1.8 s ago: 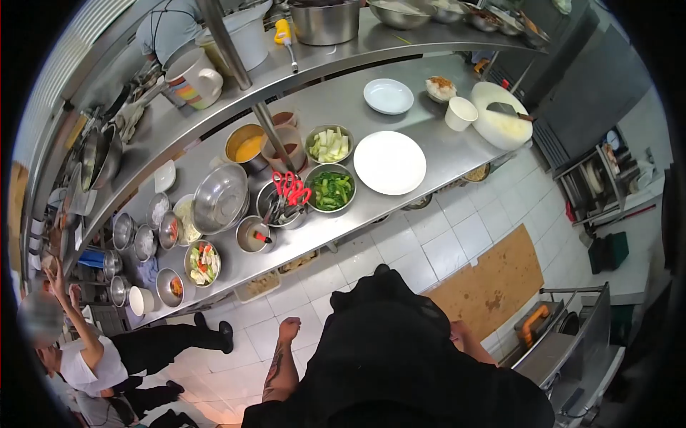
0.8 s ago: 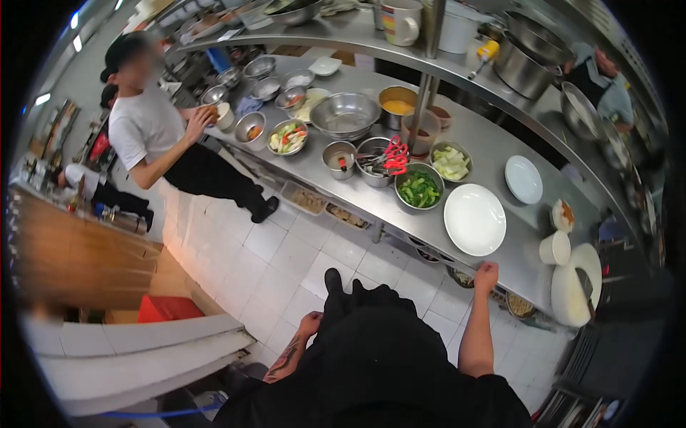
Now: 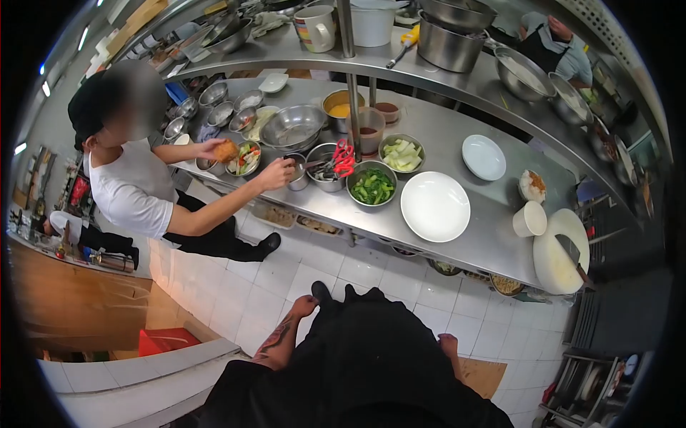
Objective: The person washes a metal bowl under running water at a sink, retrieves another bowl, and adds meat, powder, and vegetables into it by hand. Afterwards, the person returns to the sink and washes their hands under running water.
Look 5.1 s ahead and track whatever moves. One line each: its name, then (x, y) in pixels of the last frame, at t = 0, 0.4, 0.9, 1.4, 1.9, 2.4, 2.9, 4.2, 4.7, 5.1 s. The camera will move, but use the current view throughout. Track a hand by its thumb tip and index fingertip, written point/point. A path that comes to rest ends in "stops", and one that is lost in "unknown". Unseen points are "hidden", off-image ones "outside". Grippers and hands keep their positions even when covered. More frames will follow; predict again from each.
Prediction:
small steel bowl: hidden hidden hidden hidden hidden (295, 96) (295, 96) hidden hidden (524, 379)
left hand: (316, 299)/(314, 301) (312, 302)/(310, 304) (318, 314)/(313, 312) (325, 300)/(321, 299) (327, 294)/(323, 292) (317, 317)/(313, 318) (306, 300)/(304, 301) (283, 95)/(278, 88) unknown
right hand: (443, 333)/(439, 335) (438, 330)/(435, 330) (439, 317)/(438, 316) (542, 334)/(539, 336) unknown

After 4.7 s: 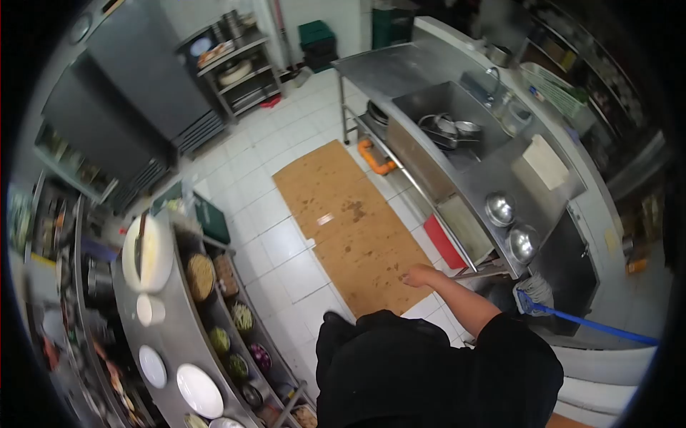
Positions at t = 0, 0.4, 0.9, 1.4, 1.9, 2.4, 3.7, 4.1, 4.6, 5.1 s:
small steel bowl: hidden (221, 208) (410, 101) (449, 109) (467, 117) (461, 110) (466, 111) (464, 115) (464, 112) (464, 109)

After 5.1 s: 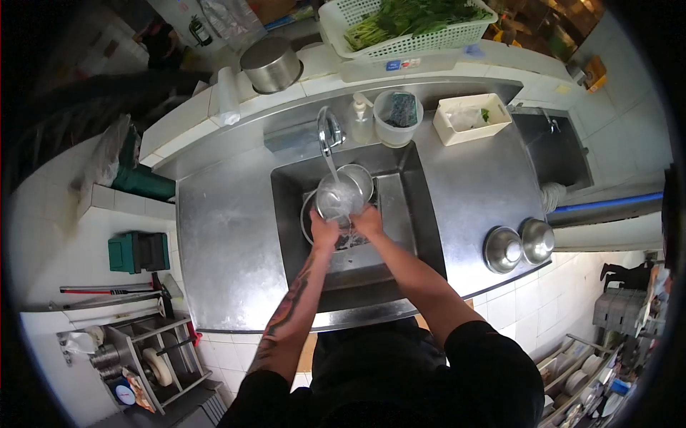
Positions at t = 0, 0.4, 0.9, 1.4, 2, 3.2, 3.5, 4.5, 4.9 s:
small steel bowl: (339, 198) (346, 188) (338, 205) (339, 195) (383, 203) (305, 180) (337, 183) (346, 198) (344, 191)
left hand: (328, 212)/(317, 198) (332, 204)/(331, 194) (332, 166)/(331, 168) (327, 168)/(330, 164) (349, 172)/(350, 169) (300, 186)/(300, 181) (315, 193)/(307, 183) (336, 211)/(320, 193) (337, 210)/(321, 191)
right hand: (346, 210)/(354, 204) (350, 223)/(342, 204) (338, 176)/(333, 185) (364, 181)/(352, 182) (407, 199)/(404, 188) (353, 250)/(351, 242) (336, 197)/(334, 199) (355, 203)/(357, 212) (351, 207)/(356, 207)

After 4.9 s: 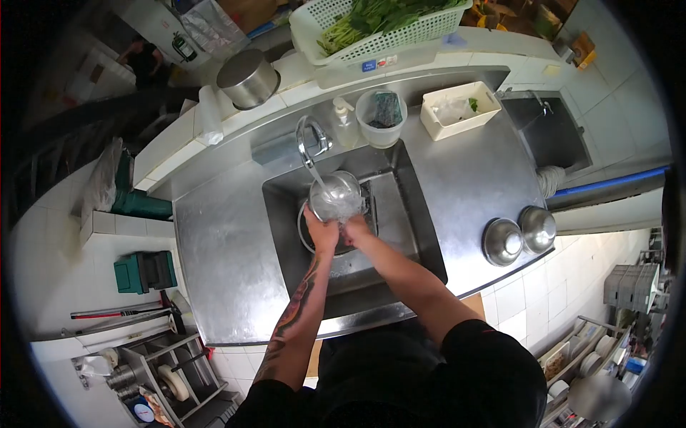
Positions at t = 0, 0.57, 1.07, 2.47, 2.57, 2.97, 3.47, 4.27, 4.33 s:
small steel bowl: (336, 197) (336, 208) (337, 192) (344, 204) (342, 204) (386, 247) (550, 235) (536, 232) (536, 232)
left hand: (329, 218)/(312, 200) (327, 172)/(324, 175) (326, 178)/(315, 179) (337, 186)/(336, 183) (328, 183)/(331, 182) (305, 171)/(310, 171) (337, 162)/(333, 151) (426, 234)/(418, 229) (473, 222)/(468, 218)
right hand: (344, 213)/(350, 211) (333, 184)/(333, 193) (333, 199)/(327, 195) (338, 212)/(337, 205) (338, 215)/(338, 210) (402, 252)/(405, 235) (570, 235)/(564, 231) (547, 325)/(550, 320) (537, 340)/(538, 336)

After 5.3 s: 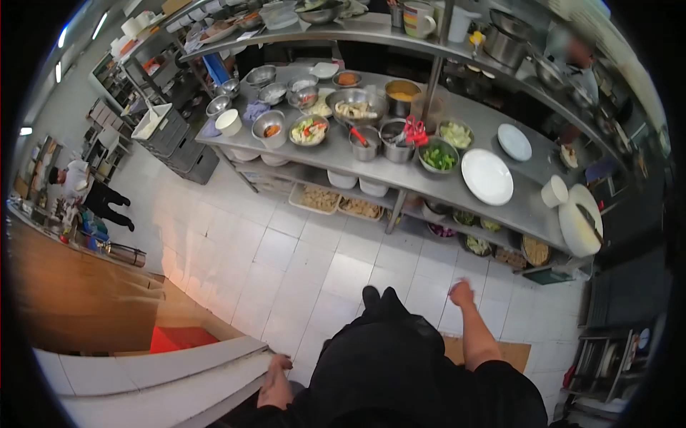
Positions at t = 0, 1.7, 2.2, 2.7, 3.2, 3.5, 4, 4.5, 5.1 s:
large steel mixing bowl: (356, 106) (378, 72) hidden hidden hidden hidden hidden hidden hidden
left hand: (289, 354)/(285, 350) (293, 244)/(294, 246) (270, 237)/(270, 240) (275, 191)/(270, 184) (301, 164)/(288, 147) (302, 162)/(288, 145) (303, 163)/(288, 145) (305, 163)/(296, 158) (301, 161)/(290, 147)
right hand: (452, 289)/(452, 288) (397, 74)/(396, 76) (362, 128)/(355, 134) (416, 249)/(419, 255) (477, 207)/(490, 209) (473, 203)/(492, 204) (471, 207)/(486, 208) (471, 209)/(494, 208) (472, 206)/(495, 203)

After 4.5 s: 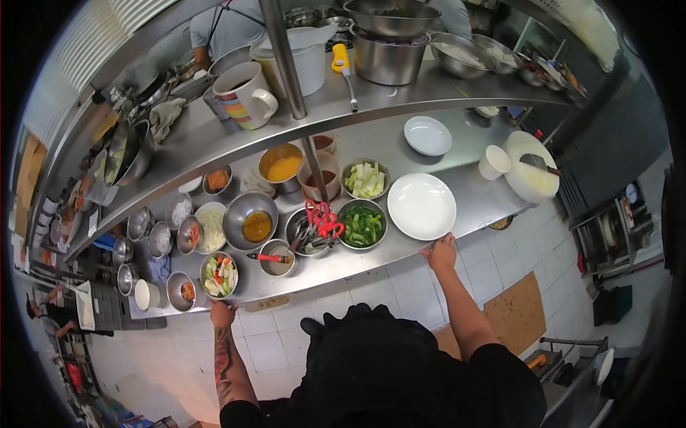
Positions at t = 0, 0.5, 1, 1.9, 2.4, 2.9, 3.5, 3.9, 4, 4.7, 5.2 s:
left hand: (238, 304)/(227, 302) (233, 305)/(214, 297) (240, 312)/(219, 300) (357, 300)/(362, 291) (437, 295)/(437, 288) (451, 273)/(449, 271) (603, 228)/(600, 230) (585, 237)/(582, 237) (593, 236)/(591, 237) (648, 217)/(646, 215) (648, 216)/(647, 212)
right hand: (422, 250)/(444, 233) (421, 249)/(442, 230) (422, 249)/(443, 233) (432, 300)/(438, 292) (446, 400)/(443, 400) (521, 359)/(520, 361) (537, 339)/(532, 340) (600, 315)/(598, 316) (610, 306)/(609, 307) (648, 233)/(647, 233) (650, 226)/(649, 226)

